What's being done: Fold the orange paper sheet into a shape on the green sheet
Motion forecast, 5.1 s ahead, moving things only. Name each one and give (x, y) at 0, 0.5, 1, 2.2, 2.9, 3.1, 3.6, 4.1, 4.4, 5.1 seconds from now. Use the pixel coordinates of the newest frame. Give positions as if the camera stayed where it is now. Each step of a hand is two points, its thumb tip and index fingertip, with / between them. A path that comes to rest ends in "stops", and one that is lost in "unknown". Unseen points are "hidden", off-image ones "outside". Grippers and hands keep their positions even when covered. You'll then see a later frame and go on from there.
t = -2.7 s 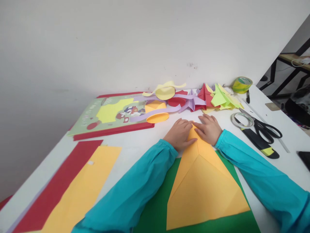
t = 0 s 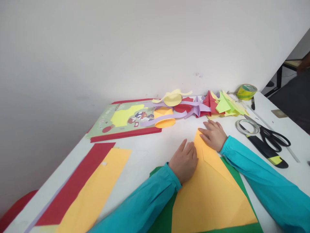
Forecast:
folded orange paper sheet: (208, 189) (208, 190) (208, 189) (209, 187) (209, 187) (210, 187) (209, 187) (209, 186) (210, 182) (209, 178)
left hand: (198, 156)/(197, 147) (196, 164)/(195, 154) (197, 164)/(195, 154) (196, 175)/(192, 178) (189, 198)/(190, 195) (190, 199)/(190, 198) (189, 196)/(187, 202) (206, 159)/(205, 151) (208, 159)/(207, 149) (208, 159)/(207, 149)

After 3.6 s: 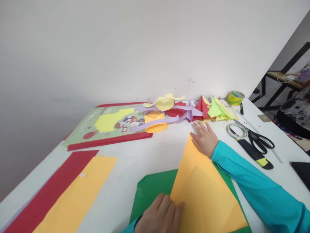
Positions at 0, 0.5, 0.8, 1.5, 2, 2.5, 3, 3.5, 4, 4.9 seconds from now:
folded orange paper sheet: (201, 194) (201, 192) (202, 188) stops
left hand: (180, 205)/(178, 212) (198, 164)/(197, 156) (201, 164)/(199, 154) stops
right hand: (192, 139)/(190, 134) (193, 140)/(190, 133) (192, 138)/(190, 132) (192, 138)/(190, 133) (192, 137)/(191, 133) (192, 137)/(190, 131) (192, 139)/(190, 132) (190, 139)/(190, 131) (191, 138)/(190, 130) (198, 137)/(191, 135)

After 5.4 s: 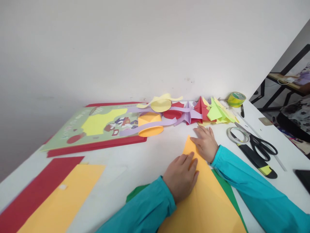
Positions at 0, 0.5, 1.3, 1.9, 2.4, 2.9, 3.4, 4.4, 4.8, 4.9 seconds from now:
folded orange paper sheet: (200, 197) (198, 197) (198, 199) (198, 201) (198, 203) (198, 204) (196, 202) stops
left hand: (198, 170)/(197, 160) (190, 147)/(191, 143) (186, 144)/(191, 139) (188, 144)/(191, 140) (187, 144)/(191, 140) (187, 143)/(192, 140) (191, 145)/(190, 138) (191, 145)/(190, 138) (195, 150)/(191, 138) (196, 151)/(190, 138)
right hand: (197, 142)/(189, 139) (197, 142)/(189, 140) (197, 143)/(189, 141) (200, 149)/(193, 148) (206, 157)/(197, 156) (211, 162)/(201, 160) (212, 161)/(200, 157) (216, 169)/(208, 174) (213, 177)/(202, 176) (207, 183)/(197, 174)

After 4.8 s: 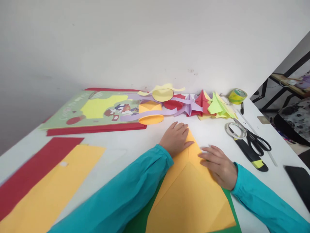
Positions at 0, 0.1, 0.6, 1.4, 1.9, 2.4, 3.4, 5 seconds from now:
left hand: (192, 141)/(189, 130) (193, 142)/(189, 130) (193, 142)/(189, 131) (195, 146)/(189, 129) unknown
right hand: (208, 166)/(198, 164) (202, 171)/(193, 163) (199, 176)/(190, 166) (197, 180)/(188, 166) (197, 180)/(189, 167) (198, 179)/(189, 167) (206, 163)/(201, 159) (215, 188)/(220, 195)

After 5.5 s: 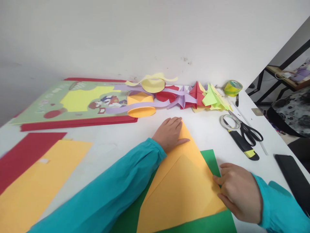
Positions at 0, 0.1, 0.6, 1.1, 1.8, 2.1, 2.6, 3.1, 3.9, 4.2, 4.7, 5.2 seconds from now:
right hand: (216, 194)/(227, 203) (216, 197)/(228, 206) (221, 192)/(228, 203) (226, 201)/(233, 211) (201, 174)/(201, 172) (198, 171)/(195, 161) (194, 169)/(193, 152) (191, 162)/(189, 144) (186, 151)/(188, 134) (181, 145)/(185, 129) (179, 135)/(182, 122) (175, 133)/(181, 118)

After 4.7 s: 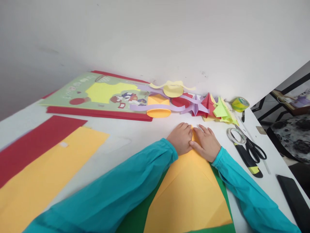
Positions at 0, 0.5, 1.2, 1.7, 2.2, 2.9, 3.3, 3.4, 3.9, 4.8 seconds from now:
right hand: (189, 141)/(193, 129) (186, 138)/(191, 124) (186, 140)/(191, 126) (187, 143)/(192, 128) (190, 154)/(194, 135) (200, 162)/(199, 145) (202, 168)/(201, 150) (204, 170)/(201, 152) (209, 173)/(204, 156) (219, 184)/(211, 173)

